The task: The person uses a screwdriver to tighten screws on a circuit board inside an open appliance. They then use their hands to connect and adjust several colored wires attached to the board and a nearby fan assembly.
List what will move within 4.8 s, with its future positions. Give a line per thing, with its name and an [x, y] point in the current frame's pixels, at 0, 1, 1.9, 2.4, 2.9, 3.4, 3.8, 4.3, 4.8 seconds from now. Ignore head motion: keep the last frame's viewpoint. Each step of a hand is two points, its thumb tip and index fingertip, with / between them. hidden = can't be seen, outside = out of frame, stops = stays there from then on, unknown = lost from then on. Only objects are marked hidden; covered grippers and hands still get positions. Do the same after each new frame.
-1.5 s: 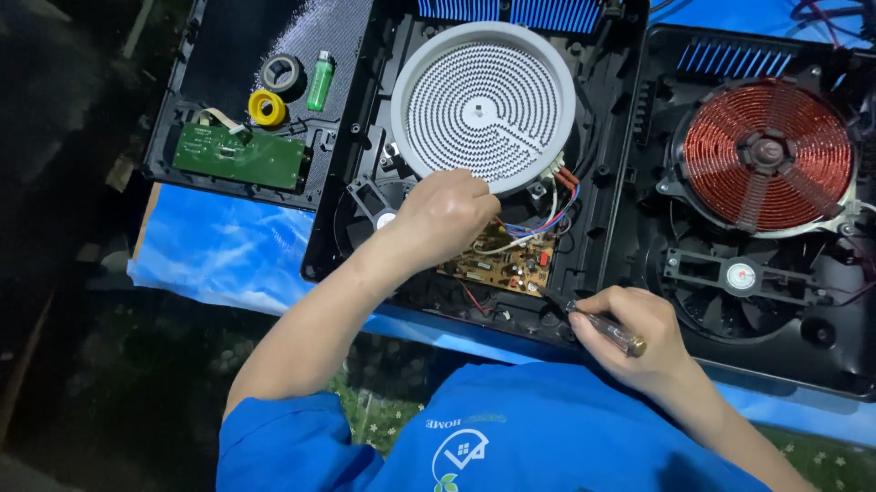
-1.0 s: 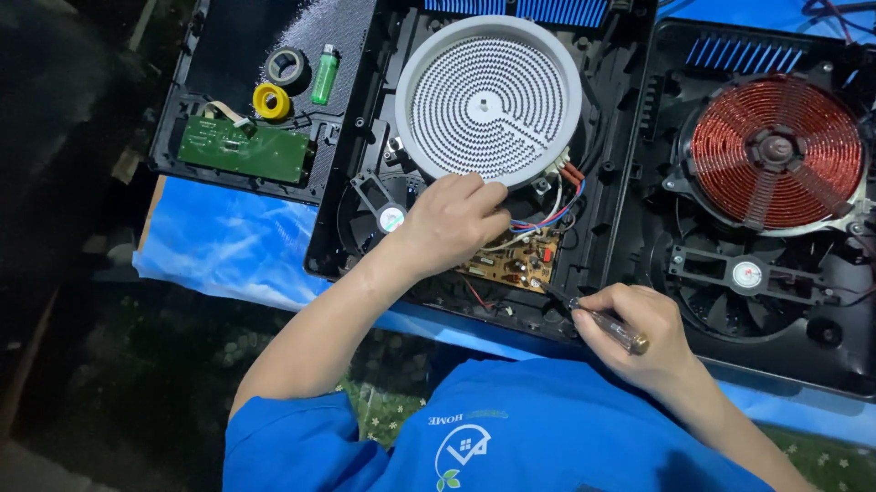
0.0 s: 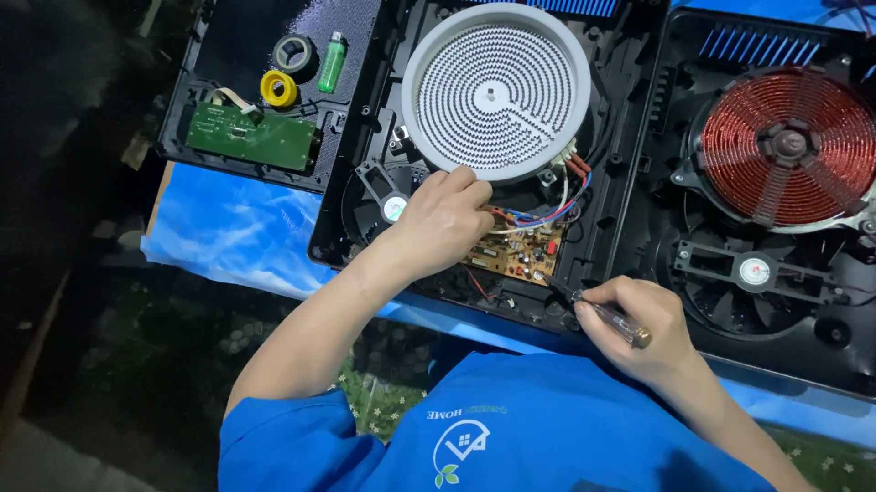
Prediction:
clear-handled screwdriver with gold cap: [609, 316] [607, 315] [600, 312] [572, 300] [595, 276] [581, 262] [601, 276] [605, 295] [528, 262]
white insulated wire: [539, 223] [537, 221] [526, 224] [517, 236] [512, 221] [517, 200] [522, 201] [522, 208] [505, 203]
left hand: [486, 216]/[475, 224] [499, 225]/[490, 225] [441, 239]/[445, 220] [470, 256]/[472, 240] [476, 250]/[463, 221] [486, 189]/[472, 201] [503, 142]/[504, 142] [496, 160]/[498, 156] [481, 172]/[474, 158]
right hand: [579, 304]/[582, 300] [577, 304]/[582, 300] [570, 302]/[570, 288] [549, 303]/[545, 288] [564, 265]/[572, 266] [560, 254]/[556, 240] [575, 269]/[571, 256] [577, 288]/[580, 271] [507, 261]/[511, 250]

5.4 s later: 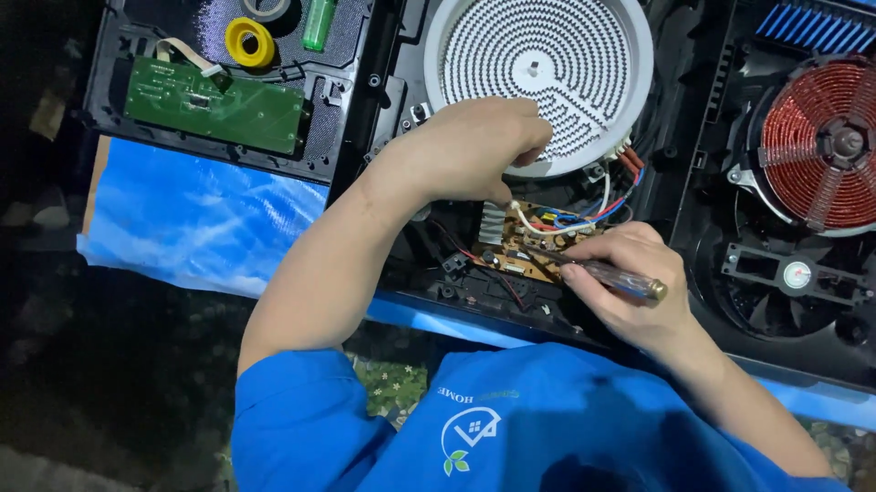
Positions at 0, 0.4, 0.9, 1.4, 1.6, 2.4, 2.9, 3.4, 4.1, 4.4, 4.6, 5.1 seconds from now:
clear-handled screwdriver with gold cap: [608, 273] [592, 248] [601, 253] [618, 263] [606, 260] [612, 266] [607, 268] [603, 276] [597, 275] [606, 268] [600, 270] [611, 271]
left hand: [502, 200]/[511, 168] [500, 204]/[513, 169] [499, 202]/[515, 167] [499, 200]/[518, 166] [498, 201]/[518, 165] [497, 202]/[519, 165] [500, 204]/[518, 165] [499, 202]/[521, 164] [497, 203]/[523, 162] stops
right hand: [565, 265]/[569, 255] [553, 246]/[558, 234] [555, 241]/[560, 238] [567, 241]/[570, 244] [562, 241]/[564, 242] [568, 248]/[568, 249] [562, 249]/[562, 250] [557, 257]/[563, 260] [548, 259]/[553, 259] [560, 249]/[560, 250] [556, 249]/[559, 252] [563, 250]/[565, 254]

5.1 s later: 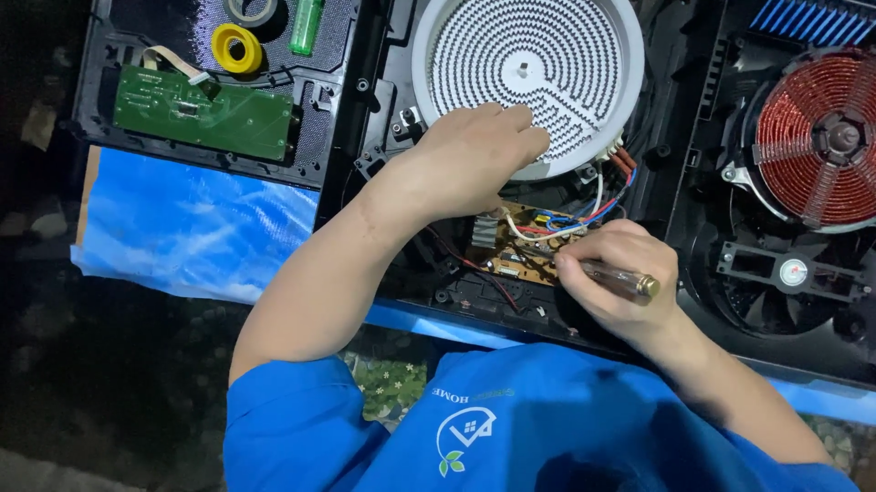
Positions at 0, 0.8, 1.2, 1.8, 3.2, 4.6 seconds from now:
clear-handled screwdriver with gold cap: [604, 273] [598, 272] [594, 271] [577, 268] [594, 271] [614, 274]
right hand: [556, 254]/[558, 257] [551, 253]/[553, 254] [550, 252]/[554, 252] [540, 256]/[539, 251] [547, 254]/[551, 259] [565, 251]/[567, 265]

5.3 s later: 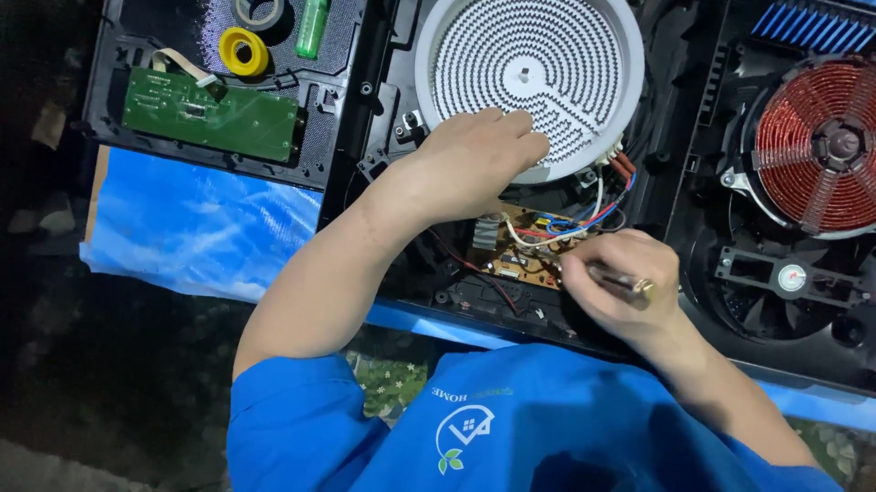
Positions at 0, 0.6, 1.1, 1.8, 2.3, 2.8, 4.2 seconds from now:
clear-handled screwdriver with gold cap: [609, 276] [603, 267] [592, 283] [578, 307] [582, 280] [600, 282] [595, 295]
right hand: [564, 254]/[565, 265] [559, 246]/[562, 253] [547, 259]/[551, 258] [533, 275]/[542, 284] [541, 264]/[541, 262] [550, 265]/[553, 265] [547, 271]/[555, 274]

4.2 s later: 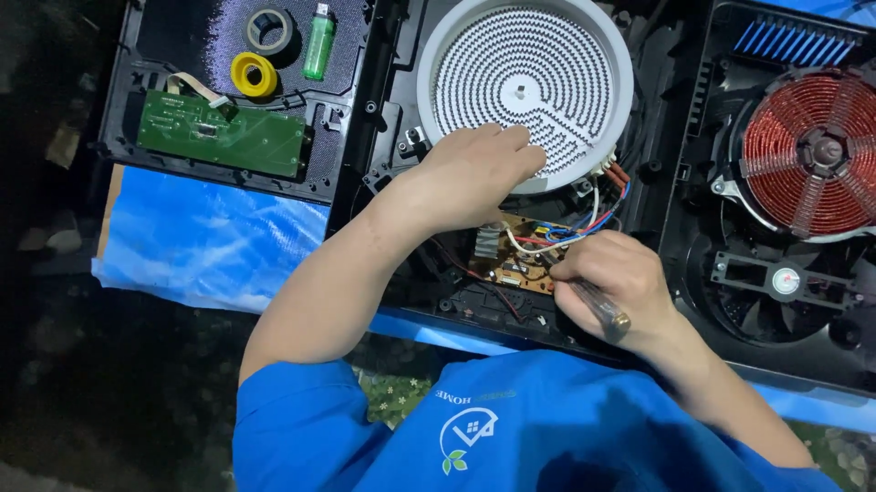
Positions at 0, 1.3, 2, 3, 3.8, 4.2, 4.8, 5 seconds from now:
clear-handled screwdriver with gold cap: [593, 299] [611, 274] [607, 268] [620, 268] [618, 276] [613, 238] [604, 247] [609, 246]
white insulated wire: [530, 250] [563, 227] [558, 227] stops
left hand: [493, 217]/[521, 175] [531, 216]/[519, 208] [522, 222]/[516, 214] stops
right hand: [545, 278]/[554, 280] [574, 261]/[575, 254] [568, 260]/[565, 249] [574, 252]/[580, 246] [574, 257]/[574, 257] [571, 236]/[573, 231] [566, 236]/[567, 241] [568, 239]/[568, 242]

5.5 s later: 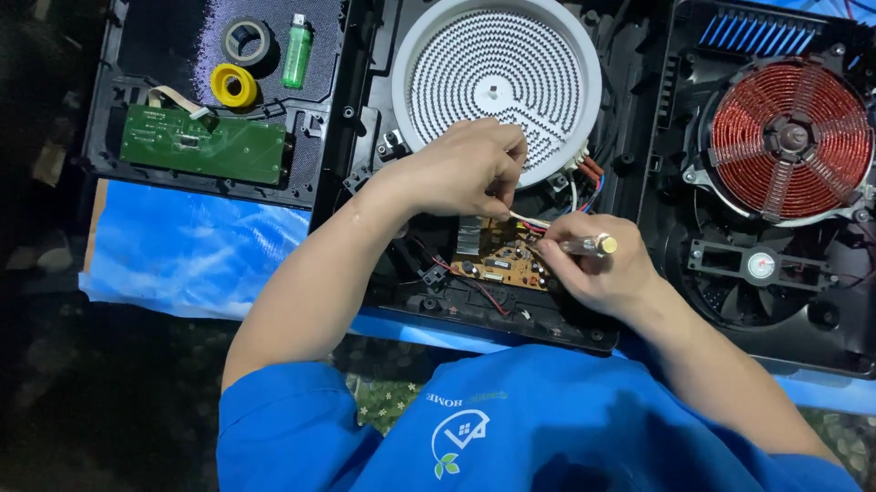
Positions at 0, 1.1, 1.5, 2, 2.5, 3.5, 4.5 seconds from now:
clear-handled screwdriver with gold cap: [579, 246] [583, 243] [584, 247] [577, 254] [571, 257] [581, 260] [578, 269]
right hand: [539, 242]/[544, 243] [541, 242]/[541, 250] [541, 245]/[546, 251] [538, 258]/[541, 264] [532, 260]/[536, 261] [534, 259]/[538, 263] [531, 262]/[544, 267]

